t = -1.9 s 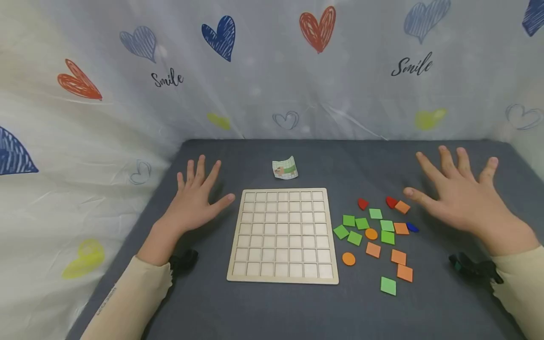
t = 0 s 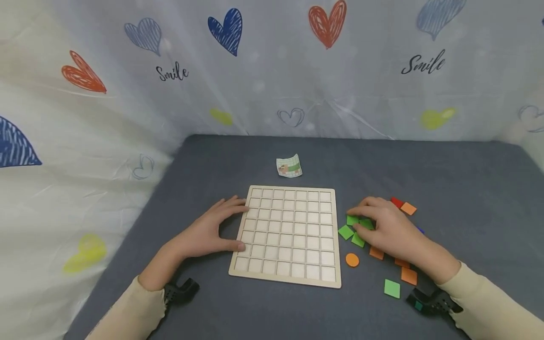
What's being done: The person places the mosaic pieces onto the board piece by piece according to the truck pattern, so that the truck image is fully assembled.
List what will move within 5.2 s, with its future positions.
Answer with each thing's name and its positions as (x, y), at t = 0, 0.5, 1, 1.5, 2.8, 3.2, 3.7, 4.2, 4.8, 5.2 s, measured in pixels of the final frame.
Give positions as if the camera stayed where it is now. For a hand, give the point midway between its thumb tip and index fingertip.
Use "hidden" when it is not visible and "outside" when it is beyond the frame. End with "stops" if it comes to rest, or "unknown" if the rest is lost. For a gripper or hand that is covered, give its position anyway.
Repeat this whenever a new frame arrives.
green square tile: (352, 220) (348, 218) (338, 224) (329, 228) stops
green square tile: (346, 231) (346, 231) (346, 231) (346, 231) (346, 231) (348, 232) (348, 233) (345, 230) (332, 240) (330, 240)
right hand: (348, 220) (345, 220) (334, 226) (326, 230) (339, 230) (345, 234) (347, 235) (343, 233) (330, 240) (329, 242)

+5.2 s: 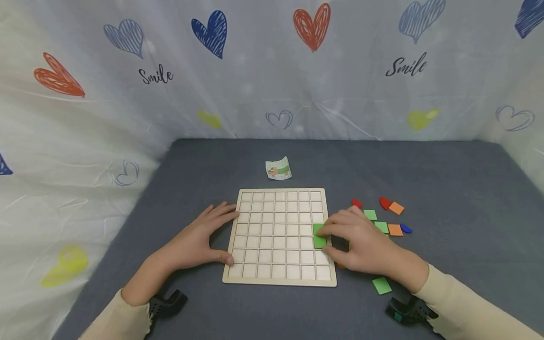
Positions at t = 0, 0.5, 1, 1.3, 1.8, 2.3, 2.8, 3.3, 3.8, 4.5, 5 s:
green square tile: (353, 237) (353, 237) (353, 237) (353, 237) (353, 237) (353, 238) (352, 236) (346, 237) (337, 238) (308, 242) (306, 242)
right hand: (319, 244) (319, 245) (321, 245) (324, 242) (346, 240) (349, 241) (347, 240) (342, 241) (333, 242) (305, 245) (301, 245)

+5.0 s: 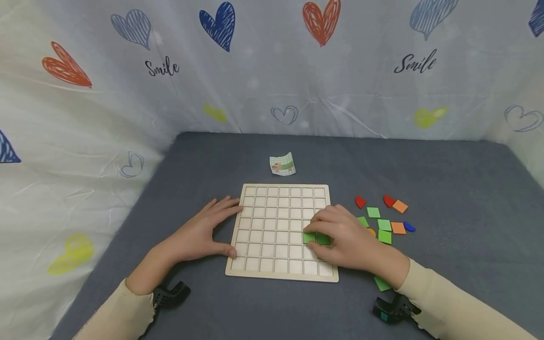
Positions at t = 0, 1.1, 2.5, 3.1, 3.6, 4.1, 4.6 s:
green square tile: (363, 221) (363, 221) (363, 221) (360, 223) (360, 222) (353, 222) (334, 226)
right hand: (304, 241) (311, 240) (370, 227) (360, 225) (359, 224) (353, 226) (333, 227)

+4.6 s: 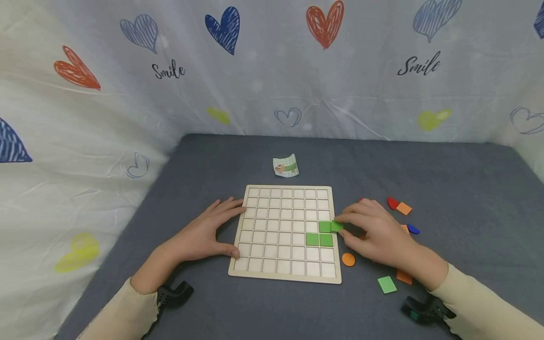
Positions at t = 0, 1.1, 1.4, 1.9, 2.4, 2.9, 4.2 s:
green square tile: (337, 227) (313, 226) stops
light green square tile: (387, 284) (387, 284) (387, 284) (387, 284) (387, 284) (387, 282) (412, 269)
right hand: (336, 228) (311, 228) (310, 228) (309, 227) (309, 228) (313, 227) (372, 213)

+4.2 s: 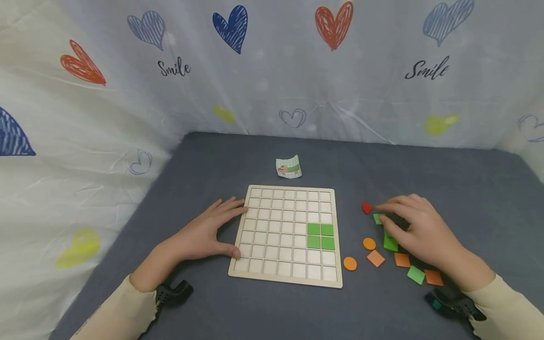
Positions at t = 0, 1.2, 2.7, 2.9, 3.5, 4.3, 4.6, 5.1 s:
light green square tile: hidden hidden (393, 229) (394, 228) (384, 226) (362, 228) (349, 230) (324, 231)
right hand: (376, 217) (384, 234) (388, 234) (390, 234) (381, 231) (360, 231) (346, 232) (321, 233)

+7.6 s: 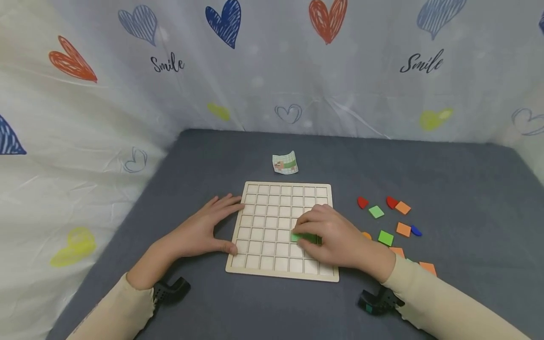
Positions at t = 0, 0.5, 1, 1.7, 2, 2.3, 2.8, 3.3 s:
right hand: (295, 238) (296, 240) (309, 236) (360, 233) (376, 236) (383, 241) stops

